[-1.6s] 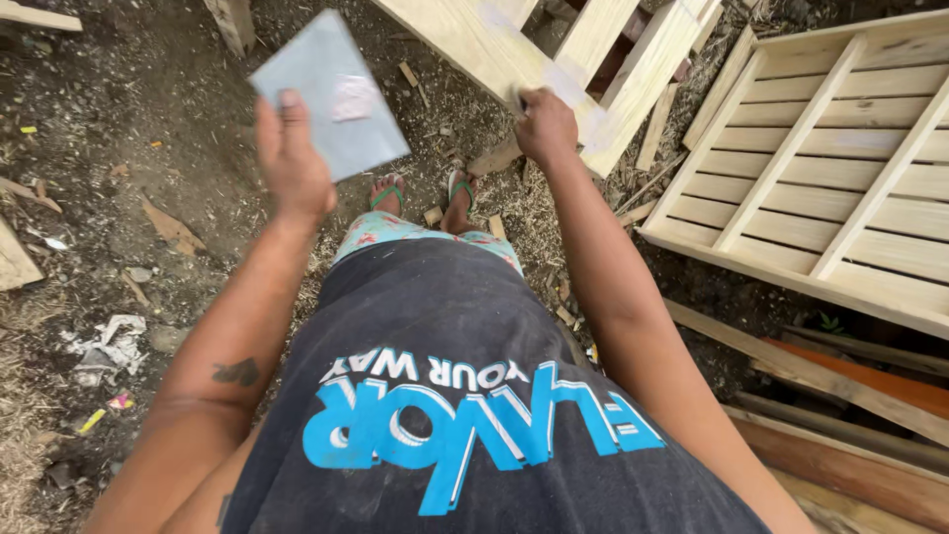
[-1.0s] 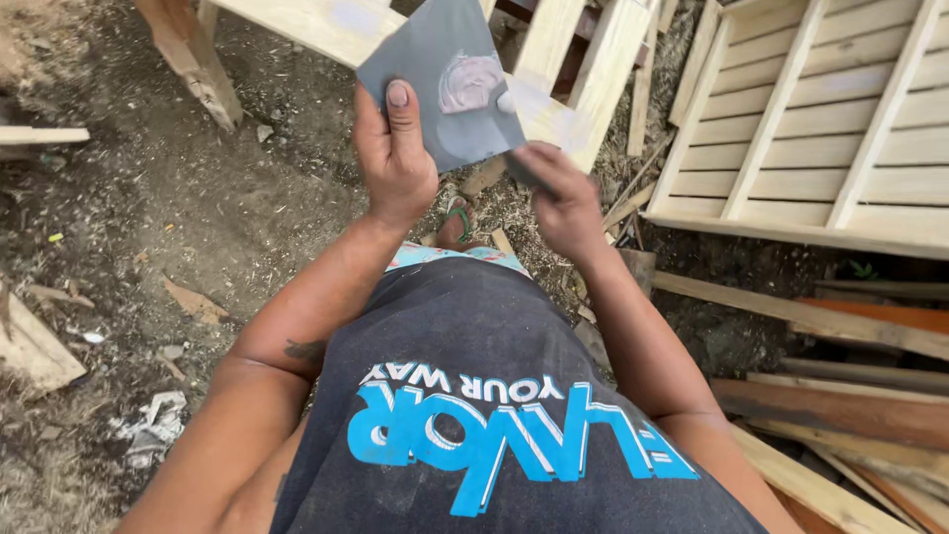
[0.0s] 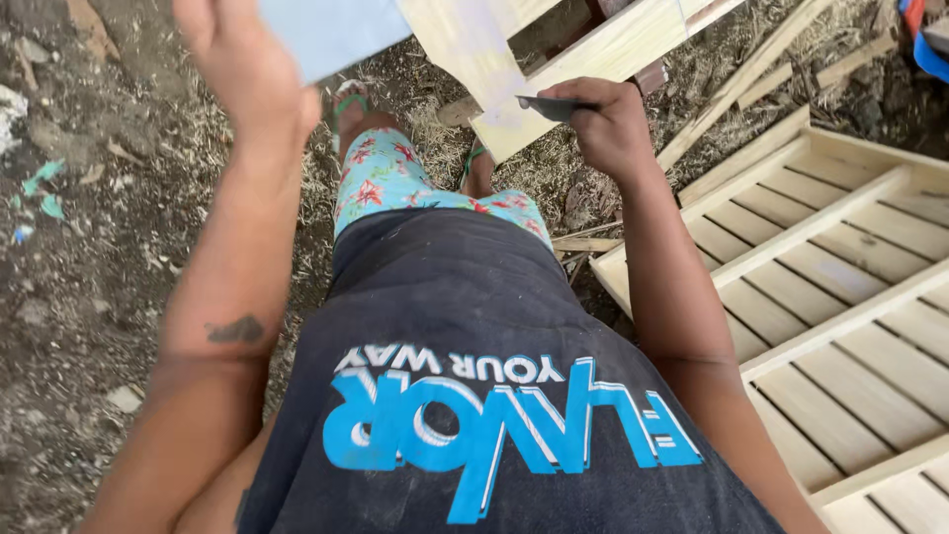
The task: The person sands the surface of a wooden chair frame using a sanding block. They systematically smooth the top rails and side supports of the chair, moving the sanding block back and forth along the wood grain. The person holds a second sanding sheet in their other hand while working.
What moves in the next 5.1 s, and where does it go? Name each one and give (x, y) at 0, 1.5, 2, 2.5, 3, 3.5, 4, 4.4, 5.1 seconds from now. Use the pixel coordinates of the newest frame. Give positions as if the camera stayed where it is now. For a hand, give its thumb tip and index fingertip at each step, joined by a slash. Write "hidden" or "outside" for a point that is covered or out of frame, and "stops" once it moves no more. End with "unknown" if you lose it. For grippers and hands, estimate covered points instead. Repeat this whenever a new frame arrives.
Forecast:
large gray-blue metal sheet with pink putty: (326, 18) (482, 211) (553, 225) (600, 143) (709, 63) (610, 62) (582, 80) (590, 78) (551, 109)
small dark metal scraper: (558, 107) outside outside outside (759, 103) outside outside outside outside
left hand: (218, 15)/outside (476, 247)/(451, 224) (547, 255)/(523, 237) (583, 175)/(557, 145) (681, 91)/(671, 50) (565, 83)/(538, 50) (554, 98)/(533, 69) (560, 95)/(537, 64) (523, 133)/(505, 103)
right hand: (580, 116)/(548, 97) outside unknown

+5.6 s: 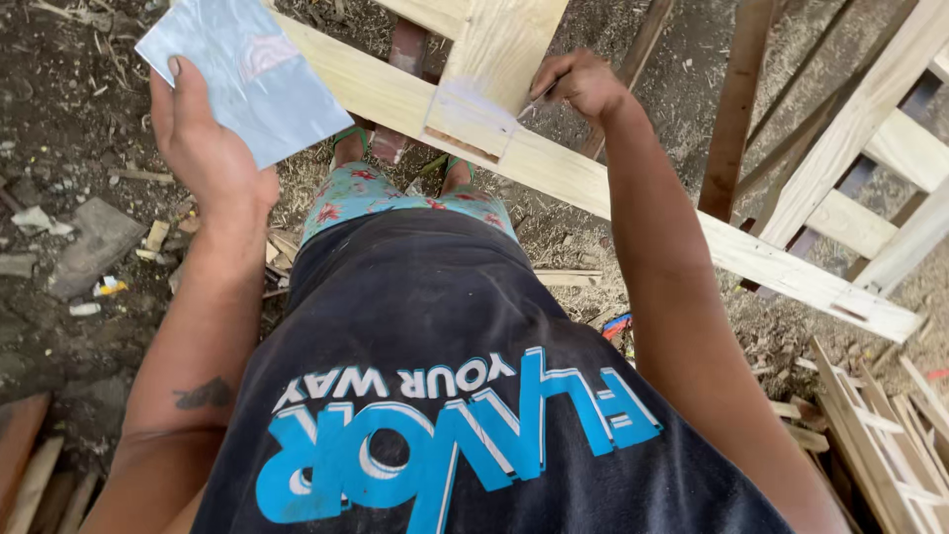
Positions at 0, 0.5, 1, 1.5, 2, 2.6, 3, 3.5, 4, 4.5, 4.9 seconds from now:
large gray-blue metal sheet with pink putty: (245, 74) (276, 144) (257, 140) (162, 89) (157, 39) (148, 55) (158, 66) (165, 73) (149, 79) (140, 93) (129, 93)
small dark metal scraper: (537, 99) (543, 135) (505, 146) (518, 140) (329, 95) (245, 117) (492, 35) (469, 7) (484, 28) (457, 34) (430, 16)
left hand: (172, 63)/(173, 20) (217, 144)/(215, 106) (196, 133)/(199, 96) (93, 78)/(108, 42) (82, 37)/outside (75, 18)/outside unknown
right hand: (551, 96)/(539, 93) (556, 128)/(535, 114) (511, 167)/(495, 131) (509, 145)/(517, 145) (337, 134)/(337, 73) (310, 144)/(240, 118) (504, 36)/(480, 22) (467, 31)/outside (507, 34)/(492, 10) (461, 47)/(455, 21) (482, 43)/(497, 37)

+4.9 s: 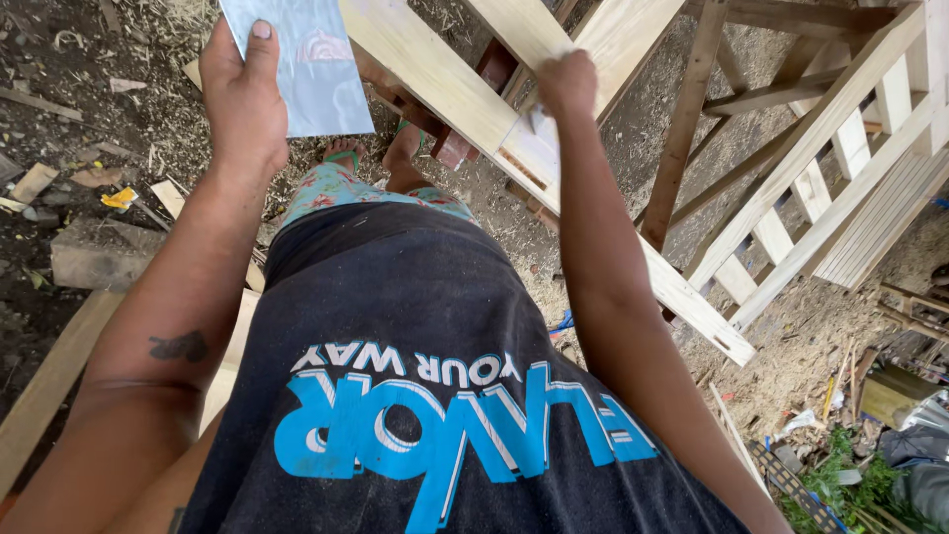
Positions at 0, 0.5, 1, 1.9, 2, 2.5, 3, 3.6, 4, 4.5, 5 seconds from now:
large gray-blue metal sheet with pink putty: (300, 56) (275, 54) (364, 30) outside outside outside outside outside outside outside outside
small dark metal scraper: (545, 66) (548, 39) outside (604, 37) (550, 79) outside outside outside outside outside outside
left hand: (261, 28)/(271, 9) (232, 38)/(239, 18) (317, 4)/outside outside outside outside outside outside outside outside outside
right hand: (548, 93)/(559, 92) (596, 47)/(597, 59) (569, 9)/outside (592, 75)/(566, 69) (595, 78)/(568, 73) outside outside outside (618, 8)/outside outside/(644, 10) outside

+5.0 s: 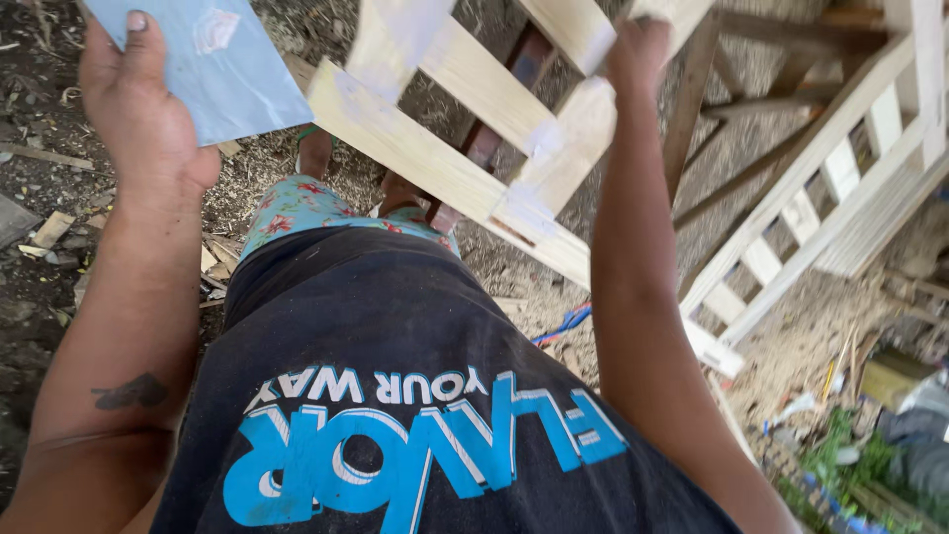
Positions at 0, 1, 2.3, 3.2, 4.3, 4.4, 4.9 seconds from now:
large gray-blue metal sheet with pink putty: (200, 47) (350, 13) hidden (492, 216) (521, 392) (516, 391) (642, 345)
small dark metal scraper: (629, 44) outside (619, 322) (595, 222) (580, 226) (579, 226) (720, 355)
left hand: (136, 14)/outside outside unknown
right hand: (628, 24)/(625, 29) outside (630, 330)/(631, 307) (579, 250)/(568, 240) (561, 229)/(551, 227) (581, 247)/(566, 246) (720, 363)/(739, 348)

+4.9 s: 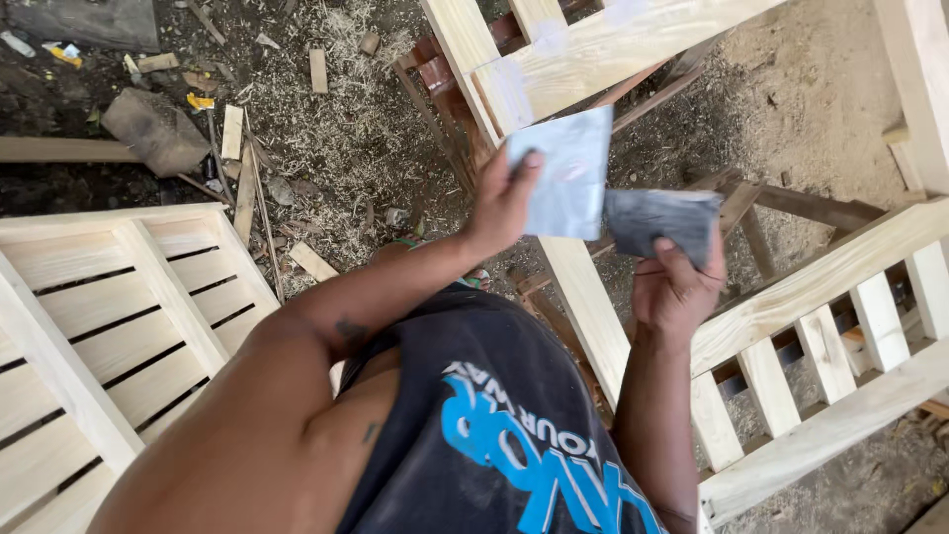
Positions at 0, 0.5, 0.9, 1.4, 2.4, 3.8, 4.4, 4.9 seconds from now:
large gray-blue metal sheet with pink putty: (560, 172) (580, 120) (586, 245) (653, 344) (830, 456) (782, 447) (724, 463) (793, 466)
small dark metal scraper: (661, 225) (647, 244) (601, 376) (611, 458) (759, 511) outside outside (802, 494)
left hand: (538, 154)/(547, 147) (538, 94)/(554, 103) (592, 199)/(613, 212) (670, 308)/(691, 321) (807, 443)/(835, 424) (802, 409)/(791, 429) (782, 443)/(760, 442) (816, 447)/(822, 434)
right hand: (660, 248)/(690, 208) (614, 276)/(663, 230) (640, 399)/(670, 360) (612, 451)/(636, 456) (736, 516)/(779, 524) outside outside (858, 481)/(838, 457)

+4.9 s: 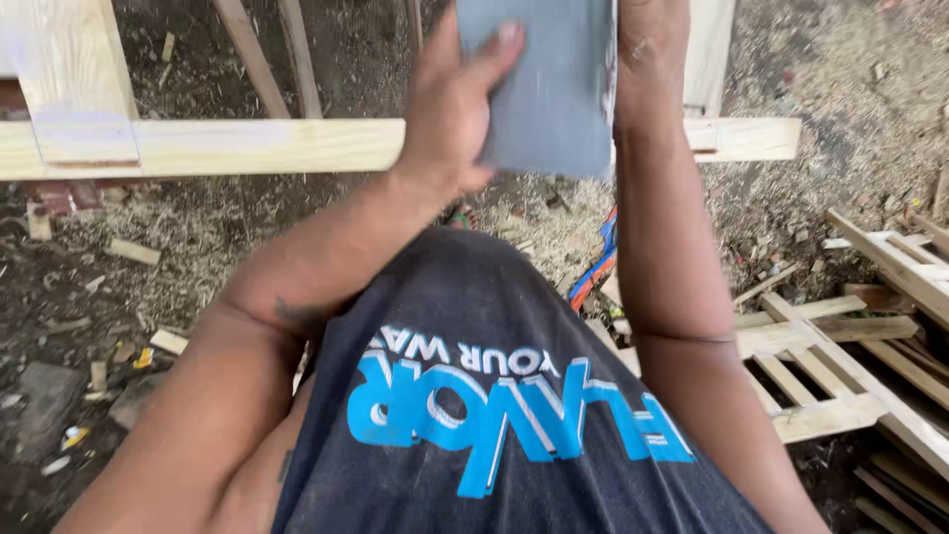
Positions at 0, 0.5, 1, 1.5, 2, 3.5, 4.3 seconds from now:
large gray-blue metal sheet with pink putty: (538, 77) (576, 79) (359, 39) (252, 21) (200, 10) (302, 24) outside
small dark metal scraper: (620, 59) (672, 35) (558, 93) (529, 108) (443, 91) (509, 136) (526, 141)
left hand: (517, 37)/(522, 7) (550, 18)/outside (322, 5)/outside outside outside outside outside
right hand: outside (666, 5)/outside (557, 97)/(555, 84) (524, 112)/(512, 108) (445, 102)/(437, 92) (506, 132)/(507, 119) (539, 132)/(564, 144)

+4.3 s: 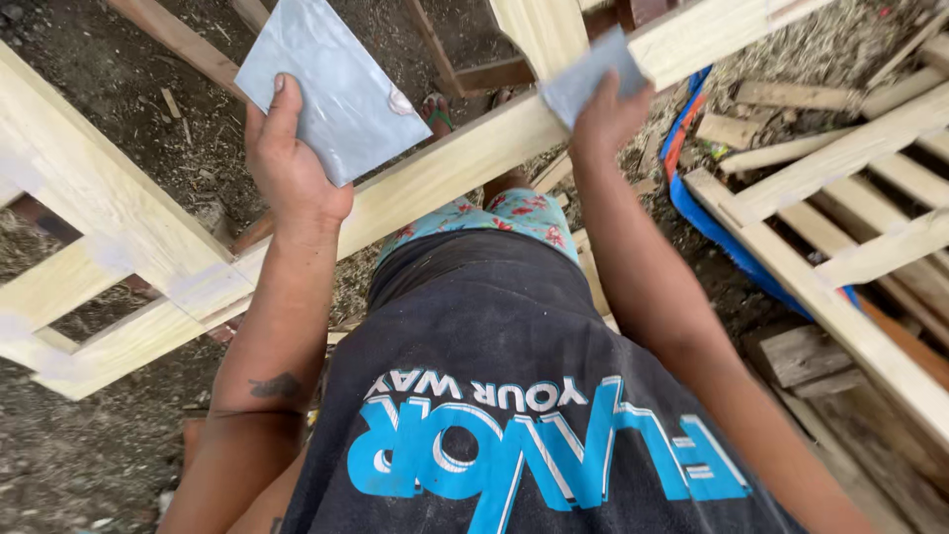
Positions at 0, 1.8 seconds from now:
large gray-blue metal sheet with pink putty: (329, 89) (422, 126)
small dark metal scraper: (592, 82) (561, 180)
left hand: (278, 85)/(284, 57) (393, 116)/(403, 87)
right hand: (606, 65)/(640, 63) (586, 167)/(558, 173)

